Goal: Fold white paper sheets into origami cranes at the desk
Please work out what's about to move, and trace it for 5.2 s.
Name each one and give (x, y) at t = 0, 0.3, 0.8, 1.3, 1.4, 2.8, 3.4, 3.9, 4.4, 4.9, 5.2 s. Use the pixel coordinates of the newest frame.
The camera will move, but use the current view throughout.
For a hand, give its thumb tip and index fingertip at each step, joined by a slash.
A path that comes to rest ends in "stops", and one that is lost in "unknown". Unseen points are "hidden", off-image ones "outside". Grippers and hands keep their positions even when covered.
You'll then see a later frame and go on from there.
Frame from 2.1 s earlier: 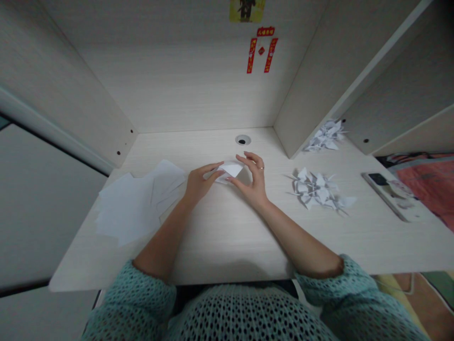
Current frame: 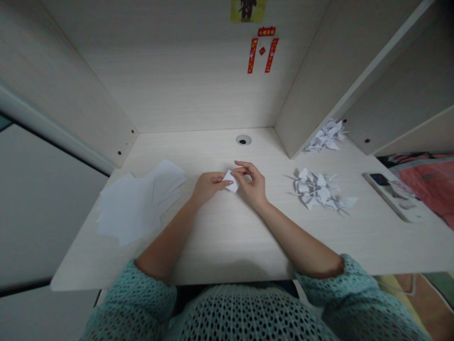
folded white origami paper: (231, 181) (229, 174) (229, 177) (229, 178) (229, 178) (233, 175) (232, 175) (230, 174) (227, 168) stops
left hand: (233, 181)/(232, 179) (230, 175)/(229, 173) (230, 175)/(230, 174) (231, 176)/(231, 175) (232, 177)/(231, 176) (229, 178)/(226, 184) (228, 177)/(224, 183) (226, 175)/(224, 183) (223, 173)/(222, 184) stops
right hand: (234, 173)/(236, 163) (234, 171)/(234, 166) (234, 172)/(233, 175) (231, 173)/(233, 177) (232, 173)/(233, 178) (241, 167)/(239, 175) (241, 168)/(238, 174) (238, 168)/(234, 173) (226, 178)/(228, 180) (231, 173)/(228, 182) (226, 178)/(227, 178)

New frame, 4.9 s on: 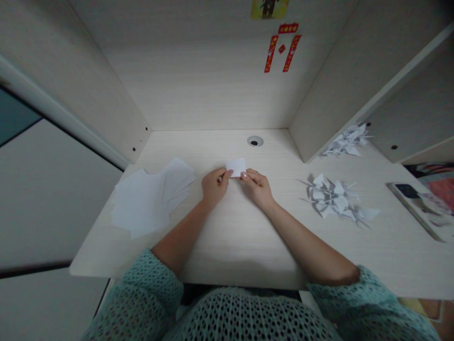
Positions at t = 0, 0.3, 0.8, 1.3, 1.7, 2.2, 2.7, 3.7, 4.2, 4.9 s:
folded white origami paper: (236, 168) (237, 166) (239, 170) (239, 170) (238, 170) (237, 171) (237, 172) (234, 172) (235, 177) (231, 173)
left hand: (232, 171)/(229, 181) (232, 171)/(230, 182) (235, 175)/(231, 179) (235, 175)/(230, 180) (236, 175)/(233, 179) (237, 174)/(229, 182) (208, 160)/(211, 168) (234, 176)/(233, 177) (232, 172)/(230, 179) (231, 171)/(232, 176)
right hand: (242, 174)/(238, 182) (237, 178)/(237, 179) (237, 179)/(238, 182) (237, 179)/(240, 183) (236, 181)/(238, 185) (235, 185)/(238, 187) (236, 185)/(240, 189) (242, 177)/(250, 165) (239, 179)/(247, 163) (240, 178)/(239, 170)

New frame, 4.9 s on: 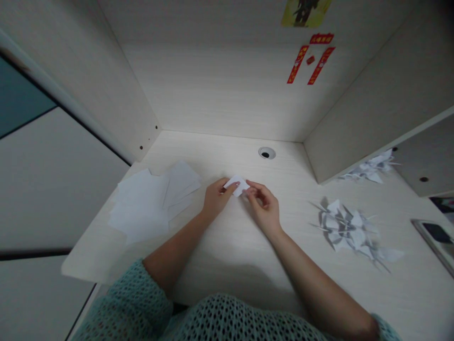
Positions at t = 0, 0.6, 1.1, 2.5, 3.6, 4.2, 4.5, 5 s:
folded white origami paper: (238, 186) (237, 187) (240, 189) (247, 185) stops
left hand: (239, 184)/(238, 188) (238, 185)/(236, 184) (237, 188)/(239, 175) (242, 190)/(242, 188) (243, 188)/(242, 183) (241, 186)/(240, 180) stops
right hand: (247, 193)/(247, 183) (247, 194)/(245, 189) (239, 200)/(240, 195) (248, 192)/(248, 189) (251, 191)/(250, 188) stops

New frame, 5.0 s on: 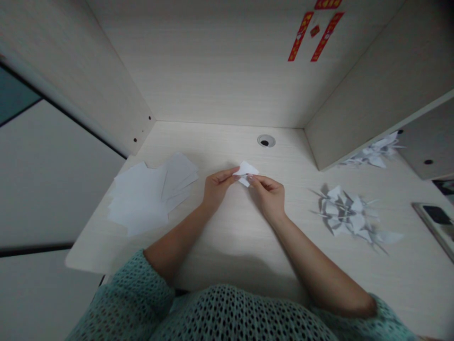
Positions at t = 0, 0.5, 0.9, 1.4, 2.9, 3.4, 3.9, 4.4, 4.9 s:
left hand: (239, 177)/(238, 169) (238, 176)/(237, 168) (239, 175)/(238, 167) (239, 175)/(240, 166) (245, 181)/(240, 168) (245, 181)/(241, 169) (247, 181)/(245, 176) stops
right hand: (249, 179)/(249, 177) (251, 177)/(250, 175) (251, 178)/(252, 175) (252, 177)/(251, 175) (251, 178)/(252, 177) (253, 178)/(265, 182) (252, 179)/(265, 184) (252, 178)/(262, 169) (252, 179)/(263, 174)

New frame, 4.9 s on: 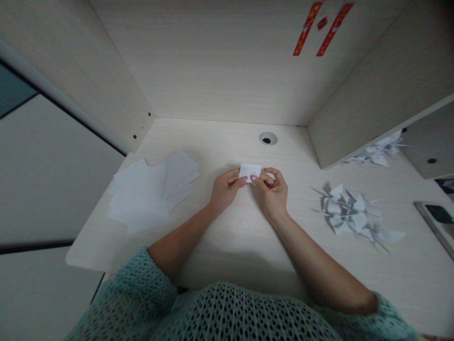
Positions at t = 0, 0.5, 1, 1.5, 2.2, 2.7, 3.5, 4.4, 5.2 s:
folded white origami paper: (250, 172) (251, 174) (246, 180) (252, 184) (247, 180) (244, 176) (243, 174) (249, 172) (246, 172)
left hand: (250, 178)/(248, 171) (251, 181)/(251, 173) (249, 179)/(248, 177) (250, 182)/(243, 189) (246, 177)/(242, 184) (243, 174)/(238, 183) (239, 171)/(236, 180) (244, 176)/(240, 160) (244, 176)/(242, 178)
right hand: (254, 178)/(266, 172) (260, 175)/(270, 173) (256, 178)/(259, 171) (252, 177)/(260, 167) (251, 176)/(255, 170) (251, 178)/(254, 165) (239, 190)/(241, 173) (252, 178)/(250, 170) (248, 179)/(247, 172)

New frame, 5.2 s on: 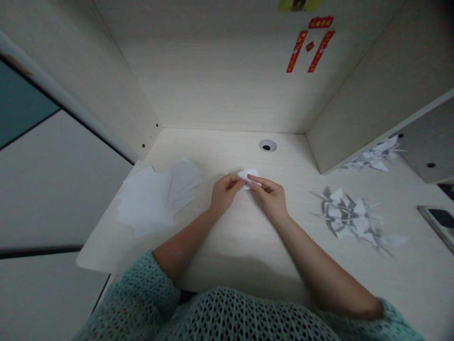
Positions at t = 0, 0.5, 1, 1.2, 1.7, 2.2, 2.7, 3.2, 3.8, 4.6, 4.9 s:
left hand: (245, 181)/(244, 183) (244, 179)/(241, 183) (244, 180)/(241, 183) (244, 179)/(240, 183) (241, 178)/(238, 182) (240, 178)/(238, 181) (241, 179)/(239, 180) (243, 179)/(239, 180) (242, 179)/(236, 179) (250, 187)/(241, 171) (249, 185)/(244, 175)

